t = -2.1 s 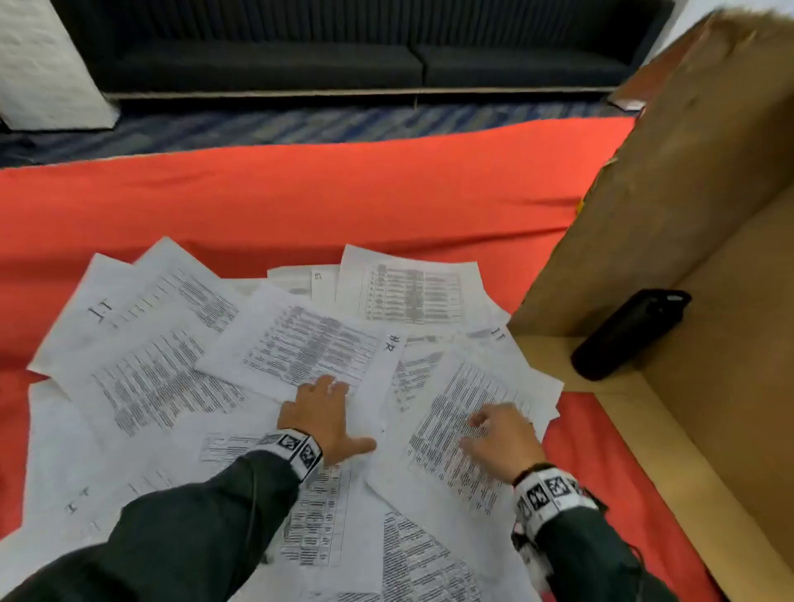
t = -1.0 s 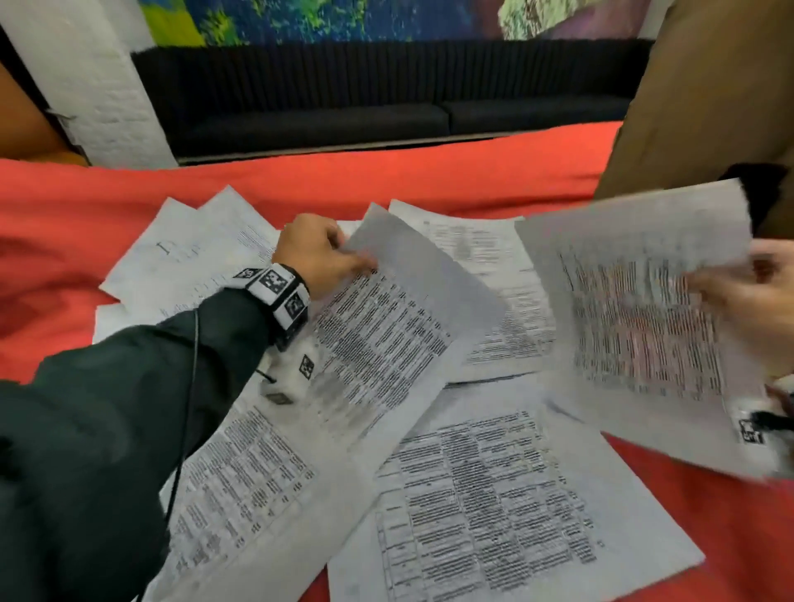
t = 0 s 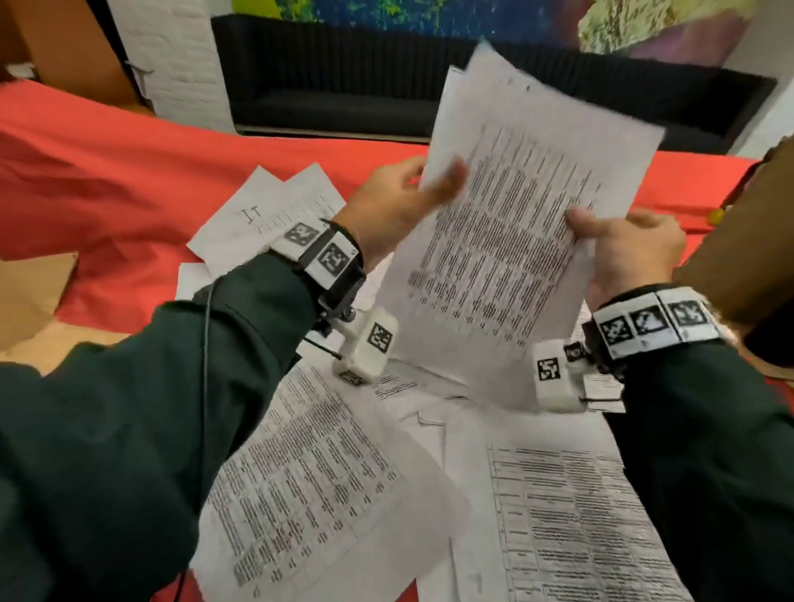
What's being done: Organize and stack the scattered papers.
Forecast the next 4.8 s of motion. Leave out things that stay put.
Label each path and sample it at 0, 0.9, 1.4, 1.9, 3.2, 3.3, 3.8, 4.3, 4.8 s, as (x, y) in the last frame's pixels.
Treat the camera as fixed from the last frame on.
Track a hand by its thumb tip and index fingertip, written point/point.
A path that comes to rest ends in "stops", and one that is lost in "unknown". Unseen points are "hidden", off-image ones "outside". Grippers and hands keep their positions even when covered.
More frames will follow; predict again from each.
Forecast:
stack of printed papers: (515, 230) (210, 173) (338, 300) (302, 346) (324, 340) (323, 344) (438, 167) (420, 241) (435, 233)
printed table sheet: (310, 484) (286, 469) hidden hidden hidden hidden hidden hidden hidden
printed table sheets: (571, 521) (571, 521) (571, 521) (604, 562) (503, 498) (455, 433) hidden hidden hidden
left hand: (473, 165)/(466, 192) (166, 187)/(149, 185) (289, 315)/(297, 309) (295, 348)/(282, 330) (299, 339)/(299, 330) (324, 332)/(323, 333) (359, 214)/(359, 197) (386, 257)/(352, 237) (404, 255)/(381, 243)
right hand: (562, 209)/(608, 208) (334, 443)/(369, 371) (424, 338)/(403, 323) (529, 464)/(547, 442) (482, 366)/(499, 374) (479, 318)/(485, 327) (562, 167)/(597, 152) (531, 251)/(554, 214) (544, 252)/(541, 230)

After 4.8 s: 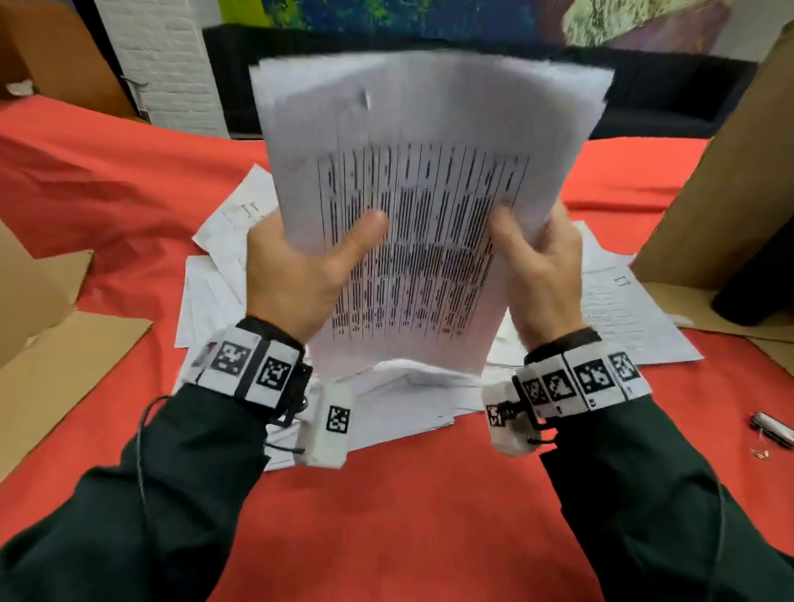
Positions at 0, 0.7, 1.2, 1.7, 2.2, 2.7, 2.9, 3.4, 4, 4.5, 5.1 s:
stack of printed papers: (419, 217) (376, 196) (61, 468) (48, 494) (103, 363) stops
paper stack marked ADMIN: hidden hidden (277, 276) (277, 285) (329, 318) (370, 361) (354, 354) (369, 302) (449, 363) (440, 343) (364, 328)
printed sheet marked H.R: (434, 278) (434, 278) (434, 278) (434, 278) (434, 278) (435, 288) (428, 292) (487, 235) (481, 232) hidden hidden
left hand: (377, 217)/(356, 207) (308, 208)/(300, 228) (15, 441)/outside (14, 449)/outside (326, 300)/(275, 329) (364, 335)/(314, 315) (343, 332)/(293, 311) (351, 271)/(344, 271) (409, 311)/(407, 309) (397, 287)/(378, 320) (322, 329)/(327, 317)
right hand: (496, 211)/(496, 195) (443, 242)/(437, 251) (299, 373)/(283, 315) (306, 390)/(284, 324) (352, 389)/(352, 372) (453, 292)/(469, 251) (442, 293)/(454, 247) (520, 240)/(520, 238) (497, 242)/(505, 239) (469, 349)/(477, 325) (492, 280)/(482, 250)

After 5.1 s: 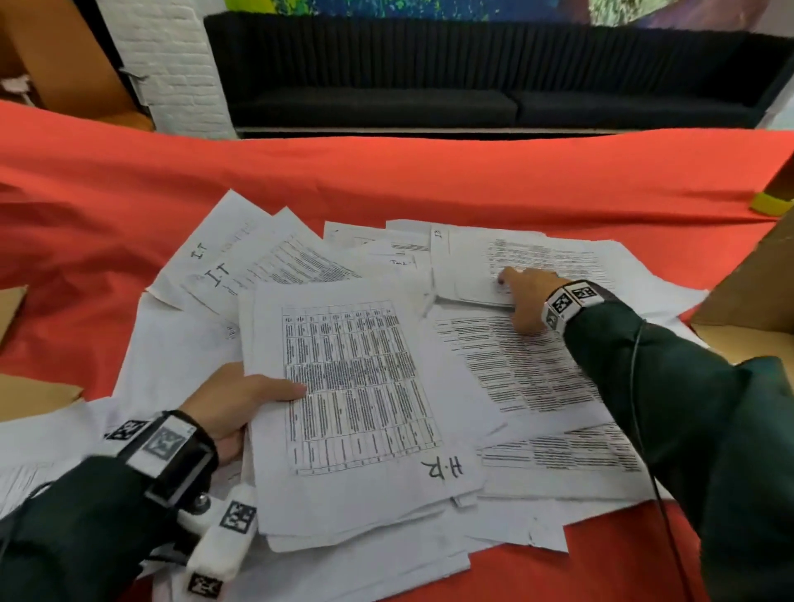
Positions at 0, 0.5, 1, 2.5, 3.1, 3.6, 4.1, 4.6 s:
paper stack marked ADMIN: (354, 397) (358, 399) (387, 404) (406, 436) (487, 528) (512, 549) (528, 397) (438, 424)
left hand: (299, 401)/(307, 381) (306, 378)/(303, 329) (345, 398)/(332, 379) (348, 374)/(318, 371) (310, 389)/(270, 363) (318, 374)/(298, 405) (340, 379)/(321, 410) (368, 406)/(349, 424)
right hand: (519, 321)/(506, 281) (442, 314)/(448, 303) (461, 319)/(457, 315) outside (559, 461)/(587, 465) (610, 547)/(589, 518) (677, 440)/(625, 370) (509, 383)/(517, 371)

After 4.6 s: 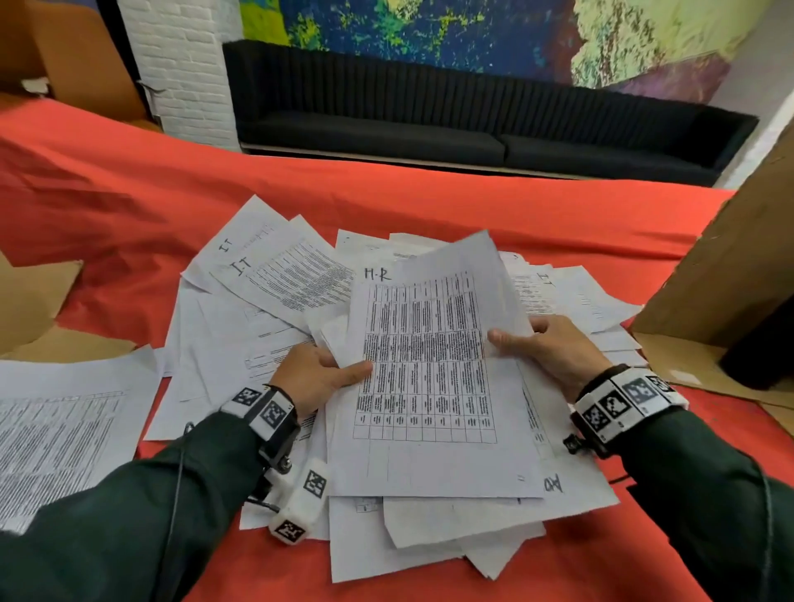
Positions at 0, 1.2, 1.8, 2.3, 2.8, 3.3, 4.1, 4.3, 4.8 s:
paper stack marked ADMIN: (428, 379) (405, 402) (488, 243) (467, 233) (467, 270) (437, 290) (446, 249) (437, 258) (429, 256)
left hand: (373, 366)/(356, 382) (369, 378)/(347, 325) (441, 213)/(420, 236) (384, 128)/(389, 175) (398, 124)/(378, 199) (424, 266)/(393, 230) (408, 190)/(397, 228) (398, 149)/(392, 160) (408, 263)/(383, 244)
right hand: (483, 343)/(490, 343) (454, 364)/(472, 364) (566, 251)/(593, 199) (565, 239)/(584, 216) (539, 237)/(546, 222) (507, 287)/(502, 272) (512, 240)/(517, 223) (515, 234)/(538, 206) (500, 239)/(513, 218)

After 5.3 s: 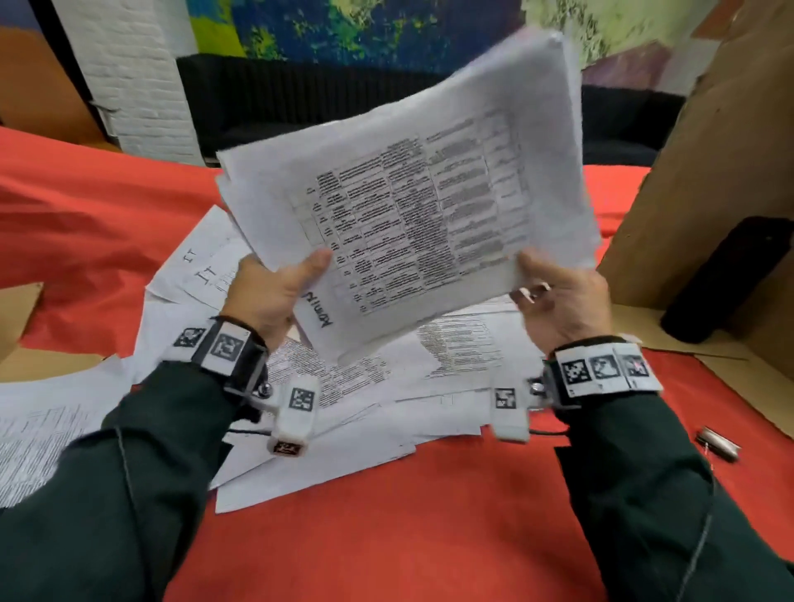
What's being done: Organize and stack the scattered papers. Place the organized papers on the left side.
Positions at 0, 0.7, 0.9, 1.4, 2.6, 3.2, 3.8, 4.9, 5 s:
paper stack marked ADMIN: (416, 211) (425, 331) (428, 329) (427, 325) (255, 262) outside outside outside outside
paper stack marked I.T: hidden (241, 272) (241, 272) (241, 272) hidden (254, 299) (259, 289) (256, 371) (264, 375)
left hand: (336, 250)/(315, 246) (310, 216)/(294, 281) (308, 219)/(311, 247) (353, 294)/(333, 283) (277, 220)/(218, 218) outside outside (206, 361)/(198, 362) (213, 369)/(209, 363)
right hand: (516, 259)/(532, 237) (525, 303)/(530, 242) (555, 283)/(539, 258) (512, 312)/(519, 291) (397, 201)/(401, 168) (329, 366)/(330, 359) (313, 355)/(319, 311) (363, 357)/(397, 320) (372, 351)/(395, 324)

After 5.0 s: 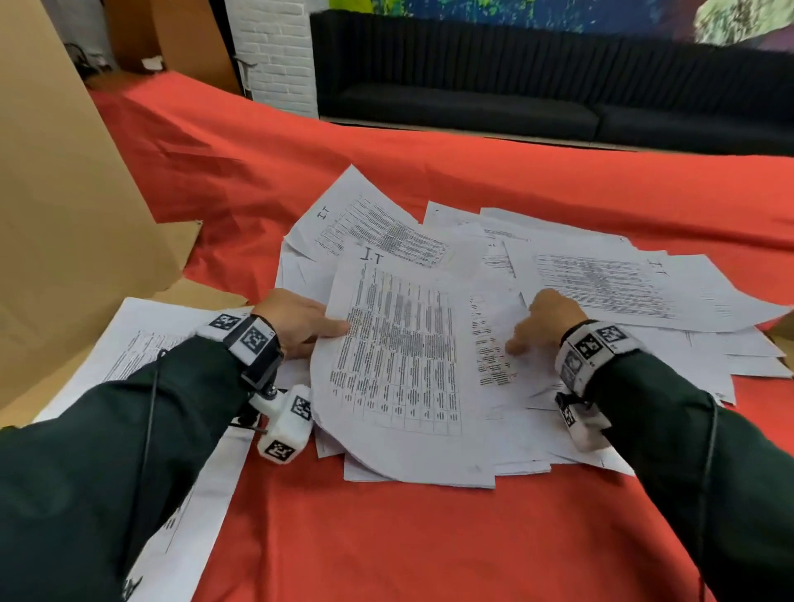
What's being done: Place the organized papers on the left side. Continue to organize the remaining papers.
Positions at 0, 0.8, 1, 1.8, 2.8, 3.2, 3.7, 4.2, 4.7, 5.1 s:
paper stack marked I.T: (399, 354) (582, 394) (566, 399) (564, 388) (566, 303) (607, 295) (591, 225) (552, 280) (583, 222) (542, 224)
left hand: (345, 334)/(342, 328) (484, 353)/(473, 353) (499, 364)/(483, 350) (489, 287)/(474, 234) (506, 231)/(498, 242) (544, 266)/(526, 263) (555, 231)/(528, 206) (502, 244)/(477, 219) (522, 192)/(502, 193) (474, 221)/(457, 227)
right hand: (503, 346)/(531, 322) (741, 337)/(736, 317) (716, 344)/(697, 321) (658, 352)/(650, 331) (677, 315)/(674, 289) (713, 248)/(740, 222) (628, 229)/(662, 201) (631, 251)/(629, 239) (663, 222)/(672, 203) (606, 256)/(608, 248)

